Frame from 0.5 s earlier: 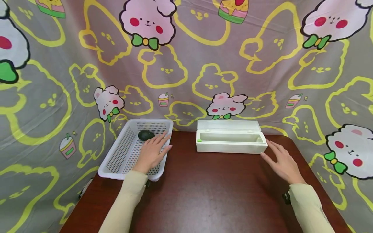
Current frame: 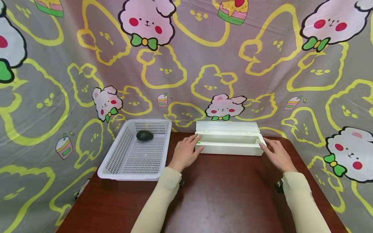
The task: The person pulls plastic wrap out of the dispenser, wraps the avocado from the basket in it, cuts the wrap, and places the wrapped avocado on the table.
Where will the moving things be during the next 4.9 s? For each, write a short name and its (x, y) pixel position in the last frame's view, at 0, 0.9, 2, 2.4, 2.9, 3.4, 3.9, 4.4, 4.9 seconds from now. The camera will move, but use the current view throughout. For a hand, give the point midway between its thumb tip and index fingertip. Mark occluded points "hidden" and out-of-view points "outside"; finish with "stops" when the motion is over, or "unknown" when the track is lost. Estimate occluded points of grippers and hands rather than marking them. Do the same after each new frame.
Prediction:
right hand: (263, 142) (257, 142) (256, 146) (255, 149) (256, 149) (255, 146) (255, 144) (255, 141) (256, 139)

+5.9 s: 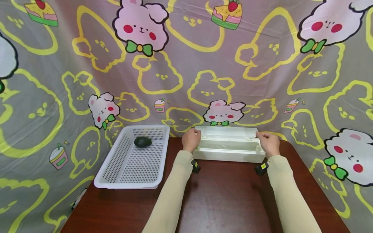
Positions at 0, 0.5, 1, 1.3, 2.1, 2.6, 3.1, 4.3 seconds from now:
clear plastic wrap sheet: (228, 138) (229, 137) (229, 135) (229, 135) (231, 140) (230, 150) (230, 162) (229, 166)
left hand: (200, 133) (200, 131) (200, 128) (199, 126) (199, 135) (198, 153) (197, 166) (197, 175)
right hand: (258, 135) (259, 133) (260, 130) (262, 128) (265, 138) (266, 154) (264, 170) (260, 183)

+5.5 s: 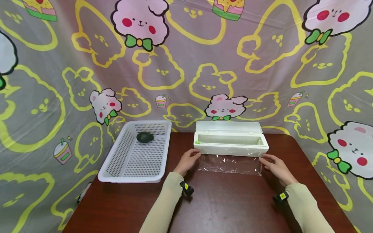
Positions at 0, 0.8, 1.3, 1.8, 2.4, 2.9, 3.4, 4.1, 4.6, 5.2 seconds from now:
clear plastic wrap sheet: (230, 162) (231, 160) (232, 157) (232, 152) (231, 147) (232, 143) (232, 141) (232, 137) (234, 135) (236, 145)
left hand: (201, 153) (207, 148) (205, 144) (205, 142) (205, 138) (205, 134) (205, 131) (205, 126) (205, 122) (204, 134)
right hand: (261, 158) (256, 151) (258, 146) (258, 145) (258, 141) (258, 136) (259, 134) (262, 129) (265, 124) (268, 136)

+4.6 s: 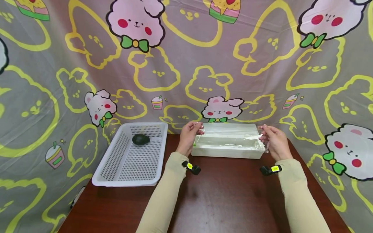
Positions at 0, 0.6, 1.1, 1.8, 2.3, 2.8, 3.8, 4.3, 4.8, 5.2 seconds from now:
clear plastic wrap sheet: (230, 138) (232, 147) (232, 166) (229, 183) (226, 182) (225, 178) (225, 178) (225, 178) (225, 178) (223, 175)
left hand: (202, 124) (201, 136) (199, 155) (197, 182) (195, 185) (191, 169) (191, 146) (190, 146) (190, 146) (187, 150)
right hand: (261, 126) (264, 138) (265, 156) (260, 182) (258, 188) (266, 166) (256, 146) (254, 145) (254, 145) (255, 149)

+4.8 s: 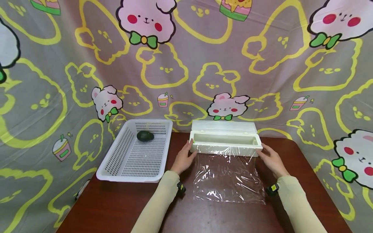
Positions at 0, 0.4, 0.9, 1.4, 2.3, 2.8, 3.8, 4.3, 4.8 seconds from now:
clear plastic wrap sheet: (228, 177) (227, 176) (227, 174) (226, 165) (229, 149) (229, 148) (234, 182) (231, 188) (229, 184)
left hand: (194, 145) (191, 149) (200, 149) (200, 142) (201, 131) (201, 131) (202, 161) (198, 177) (195, 155)
right hand: (259, 147) (261, 151) (253, 152) (254, 146) (258, 134) (260, 133) (259, 165) (258, 182) (265, 157)

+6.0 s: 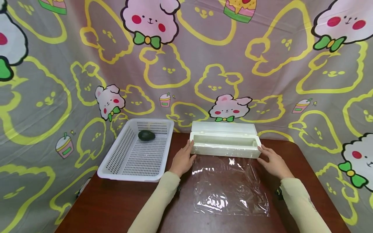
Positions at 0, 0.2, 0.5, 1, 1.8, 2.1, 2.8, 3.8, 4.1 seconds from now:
clear plastic wrap sheet: (229, 184) (229, 184) (229, 184) (229, 184) (227, 180) (226, 174) (226, 162) (228, 154) (230, 164)
left hand: (194, 148) (194, 148) (194, 147) (194, 151) (201, 148) (200, 144) (199, 136) (201, 135) (201, 145)
right hand: (258, 154) (258, 154) (259, 154) (259, 154) (251, 153) (255, 150) (255, 143) (261, 141) (258, 153)

